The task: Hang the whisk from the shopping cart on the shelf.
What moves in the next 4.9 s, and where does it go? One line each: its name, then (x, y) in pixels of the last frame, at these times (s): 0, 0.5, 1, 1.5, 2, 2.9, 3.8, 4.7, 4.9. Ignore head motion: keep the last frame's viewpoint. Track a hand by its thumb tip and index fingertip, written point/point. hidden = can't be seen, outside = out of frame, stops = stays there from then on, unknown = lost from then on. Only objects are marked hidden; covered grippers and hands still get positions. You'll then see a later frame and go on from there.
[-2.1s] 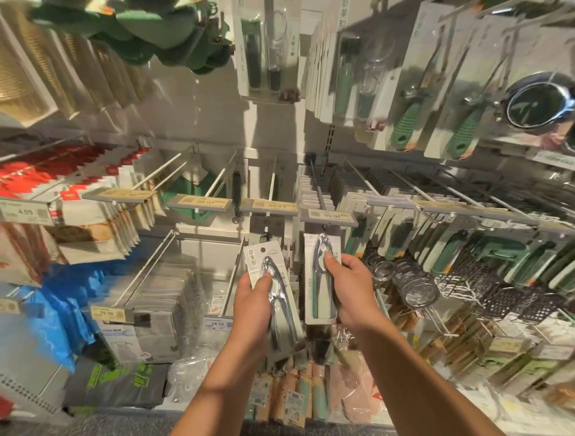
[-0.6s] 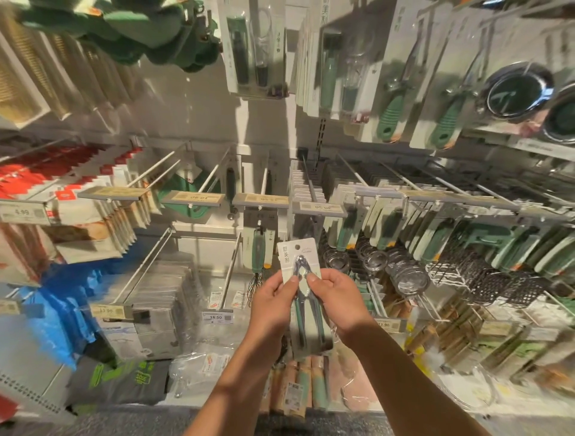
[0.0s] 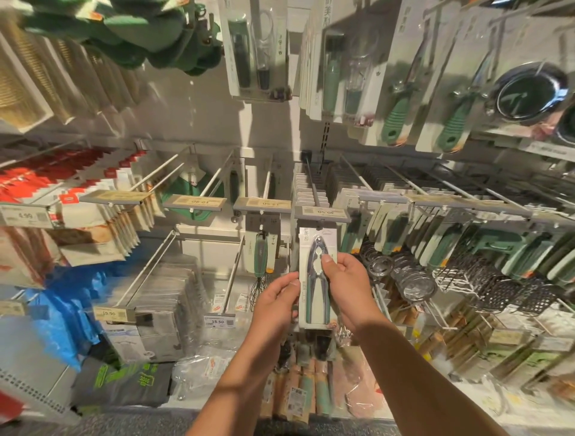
carded green-handled nutcracker: (317, 279) (309, 263) (308, 245) stops
left hand: (298, 281)/(303, 274) (284, 276)/(288, 269) (286, 302)/(291, 302) (375, 425)/outside outside outside outside outside outside
right hand: (324, 255)/(319, 259) (318, 236)/(319, 244) (324, 279)/(318, 293) outside outside outside outside outside outside

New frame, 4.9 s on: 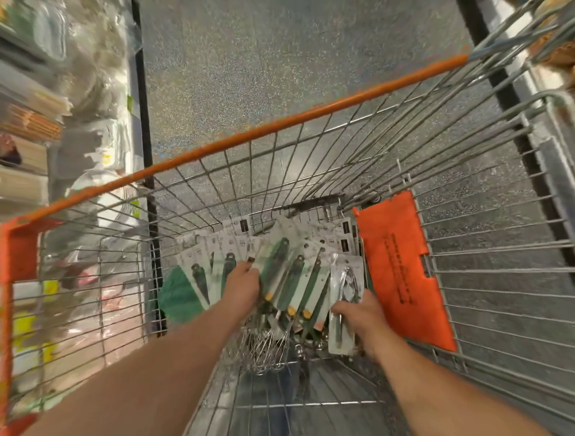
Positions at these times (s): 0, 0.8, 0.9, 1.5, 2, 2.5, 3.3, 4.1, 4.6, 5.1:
carded metal nutcracker: (345, 302) (285, 300) (285, 294) (282, 290) (229, 298) (21, 383) hidden hidden hidden hidden
carded green-handled whisk: (275, 270) (237, 293) (238, 293) (243, 293) (192, 288) outside hidden hidden hidden hidden
carded green-handled whisk: hidden hidden hidden (260, 296) (224, 278) outside hidden hidden hidden hidden
left hand: (252, 275)/(256, 269) (241, 297)/(214, 292) (244, 300)/(214, 295) (247, 303)/(229, 288) (200, 295)/(198, 286) outside/(17, 350) unknown
right hand: (329, 313)/(340, 299) (263, 298)/(303, 291) (263, 297)/(304, 286) (263, 298)/(293, 289) (223, 306)/(221, 292) (20, 392)/(43, 351) unknown

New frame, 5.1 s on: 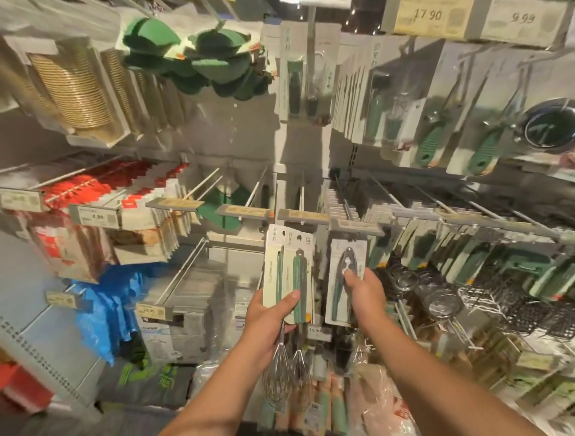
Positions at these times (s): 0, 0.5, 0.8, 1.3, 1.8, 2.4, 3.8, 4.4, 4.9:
carded metal nutcracker: (346, 281) (346, 275) (341, 267) (338, 256) stops
carded green-handled whisk: (299, 306) (312, 303) (305, 303) (291, 315) (286, 324) (296, 300) (295, 258) hidden hidden
carded green-handled whisk: (279, 300) (293, 296) (284, 299) (269, 313) (248, 324) (264, 309) (273, 308) (282, 308) (300, 301)
left hand: (299, 293)/(286, 282) (312, 291)/(297, 279) (303, 294)/(290, 282) (288, 300)/(277, 292) (255, 305)/(249, 307) (270, 289)/(263, 288) (273, 290)/(275, 292) (276, 291)/(274, 289) (261, 284)/(258, 283)
right hand: (347, 271)/(344, 268) (348, 255)/(359, 259) (343, 249)/(353, 258) (308, 272)/(306, 285) (281, 294)/(283, 294) (298, 260)/(309, 261) (276, 276)/(282, 282) (284, 279)/(284, 275) (300, 267)/(298, 263)

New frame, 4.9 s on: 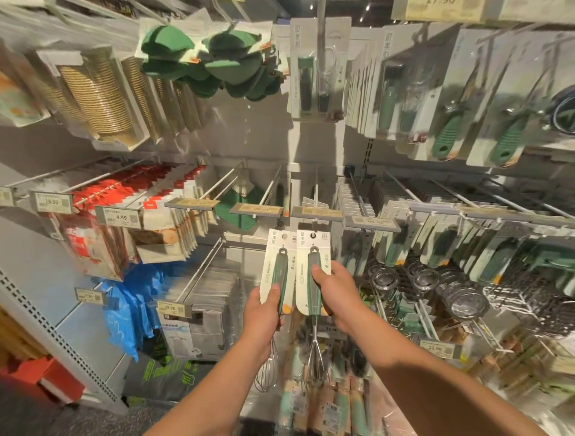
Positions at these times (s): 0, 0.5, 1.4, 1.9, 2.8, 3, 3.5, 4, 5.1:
carded green-handled whisk: (314, 298) (310, 274) (316, 247) hidden hidden hidden hidden hidden hidden
carded green-handled whisk: (277, 298) (268, 292) (286, 298) (303, 303) (303, 280) (305, 277) (310, 268) (310, 268) hidden
left hand: (275, 282)/(273, 281) (267, 273)/(269, 276) (283, 282)/(287, 280) (298, 302)/(301, 303) (290, 288)/(288, 286) (287, 294)/(287, 293) (315, 311)/(313, 316) outside outside
right hand: (315, 264)/(312, 261) (311, 244)/(322, 246) (288, 254)/(289, 270) (306, 269)/(309, 277) (308, 241)/(323, 249) (308, 255)/(325, 265) (357, 317)/(358, 337) outside outside

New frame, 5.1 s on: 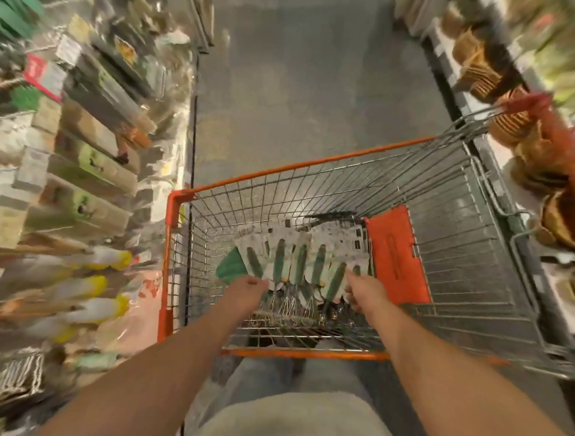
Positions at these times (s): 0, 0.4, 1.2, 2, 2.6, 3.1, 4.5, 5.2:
carded green-handled whisk: (317, 274) (317, 274) (313, 272) (312, 257) (287, 229) (153, 270) hidden hidden
carded green-handled whisk: (299, 274) (299, 274) (299, 273) (300, 261) (266, 239) (142, 272) outside outside
bunch of carded green-handled whisks: (278, 271) (278, 271) (279, 272) (279, 262) (236, 247) (90, 307) hidden hidden
left hand: (265, 279)/(264, 283) (257, 285)/(256, 290) (278, 288)/(262, 289) (288, 281)/(277, 286) (264, 261)/(258, 267) (148, 320)/(143, 312) outside outside
right hand: (346, 271)/(345, 288) (308, 282)/(316, 287) (287, 286)/(296, 292) (297, 278)/(298, 278) (266, 261)/(273, 252) (159, 297)/(156, 306) outside outside

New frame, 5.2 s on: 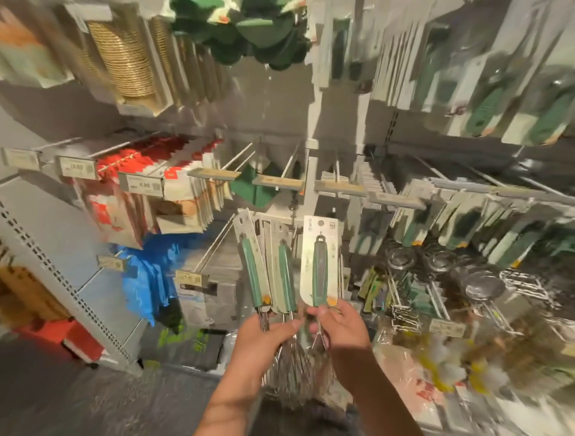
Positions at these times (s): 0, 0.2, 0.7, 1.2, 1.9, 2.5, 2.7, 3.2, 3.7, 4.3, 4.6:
carded green-handled whisk: (320, 289) (317, 277) (329, 265) (327, 245) (325, 235) (325, 235) (325, 235) hidden hidden hidden hidden
carded green-handled whisk: (287, 295) (279, 286) (286, 267) (284, 260) (293, 269) (299, 270) (306, 271) (329, 271) (330, 267) (323, 236) (323, 236)
bunch of carded green-handled whisks: (254, 289) (249, 279) (258, 264) (258, 260) (264, 267) (265, 270) (269, 271) (276, 271) (271, 269) (269, 267) (272, 270)
left hand: (297, 327)/(286, 325) (293, 315)/(276, 318) (299, 291)/(280, 291) (303, 280)/(280, 291) (307, 290)/(302, 292) (300, 293)/(290, 298) (299, 295)/(286, 299) (309, 294)/(292, 303) (295, 291)/(286, 296) (292, 285)/(286, 289) (294, 290)/(295, 290)
right hand: (317, 308)/(320, 302) (323, 294)/(314, 298) (335, 273)/(325, 290) (332, 254)/(325, 265) (297, 268)/(291, 286) (299, 274)/(301, 284) (308, 277)/(305, 278) (330, 277)/(329, 274) (332, 276)/(331, 273) (320, 256)/(319, 270) (292, 270)/(284, 284)

